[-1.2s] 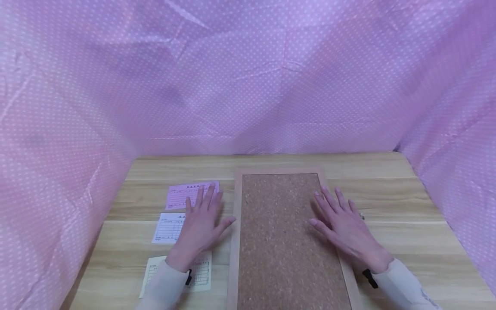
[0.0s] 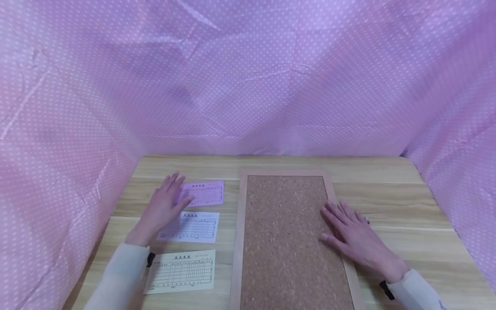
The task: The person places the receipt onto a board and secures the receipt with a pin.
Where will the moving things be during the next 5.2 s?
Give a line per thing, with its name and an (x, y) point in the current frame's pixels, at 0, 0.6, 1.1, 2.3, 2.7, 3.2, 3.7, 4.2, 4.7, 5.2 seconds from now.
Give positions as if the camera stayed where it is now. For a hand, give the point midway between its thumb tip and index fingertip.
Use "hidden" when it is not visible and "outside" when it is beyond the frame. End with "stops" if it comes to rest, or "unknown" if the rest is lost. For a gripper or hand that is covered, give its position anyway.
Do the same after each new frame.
pink paper receipt: (199, 193) (199, 193) (199, 193) (196, 195) (196, 195) (194, 194) (192, 192) (194, 186) (209, 190) (224, 192)
left hand: (184, 188) (178, 184) (175, 184) (173, 190) (173, 192) (171, 190) (167, 185) (167, 182) (181, 183) (196, 185)

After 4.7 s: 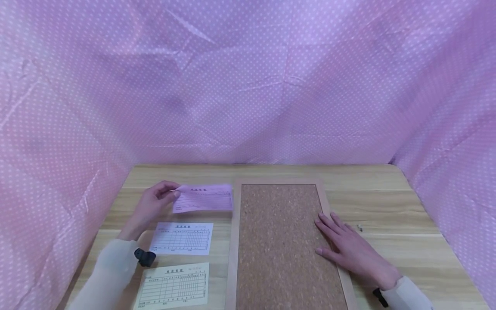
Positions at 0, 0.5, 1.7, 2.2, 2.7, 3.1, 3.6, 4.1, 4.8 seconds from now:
pink paper receipt: (203, 199) (219, 201) (242, 205) (250, 206) (259, 208) (266, 209) (270, 210) (273, 211) (276, 210)
left hand: (175, 192) (190, 194) (212, 198) (220, 200) (229, 201) (236, 201) (240, 202) (243, 203) (240, 195)

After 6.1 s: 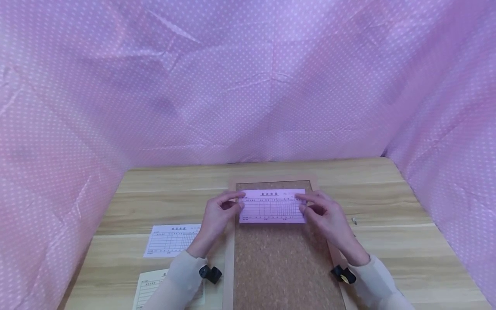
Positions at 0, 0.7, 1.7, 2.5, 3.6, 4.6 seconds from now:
pink paper receipt: (272, 206) (272, 201) stops
right hand: (299, 204) (298, 196) (298, 191) (297, 190) (295, 194) (293, 193)

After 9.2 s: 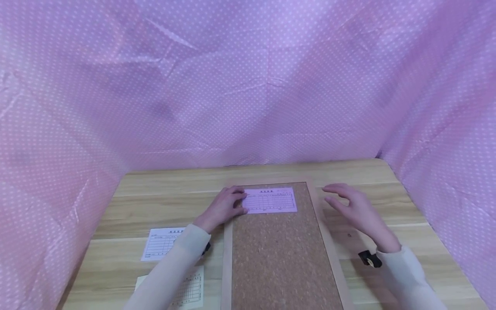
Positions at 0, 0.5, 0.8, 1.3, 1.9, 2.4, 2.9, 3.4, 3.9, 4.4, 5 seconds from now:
small push pin: (349, 235) (349, 235) (349, 235) (349, 235) (349, 235) (349, 235) (348, 235) (348, 231) (347, 224) (340, 214) (335, 204)
right hand: (324, 195) (348, 211) (354, 227) (350, 237) (351, 236) (351, 237) (350, 238) (351, 234) (349, 224) (342, 215) (337, 205)

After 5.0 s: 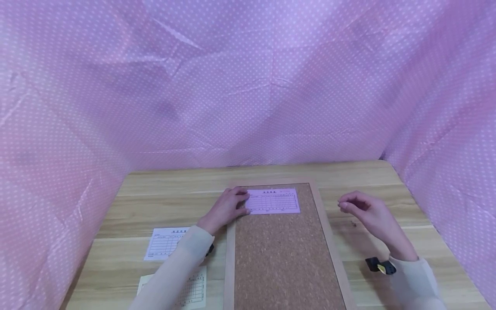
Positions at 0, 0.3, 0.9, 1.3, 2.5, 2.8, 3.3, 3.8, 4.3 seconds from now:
small push pin: (339, 205) (333, 201) (317, 194) (307, 191) (283, 184) (280, 185) (272, 186) stops
right hand: (341, 206) (335, 202) (319, 194) (307, 190) (284, 184) (279, 185) (272, 186) stops

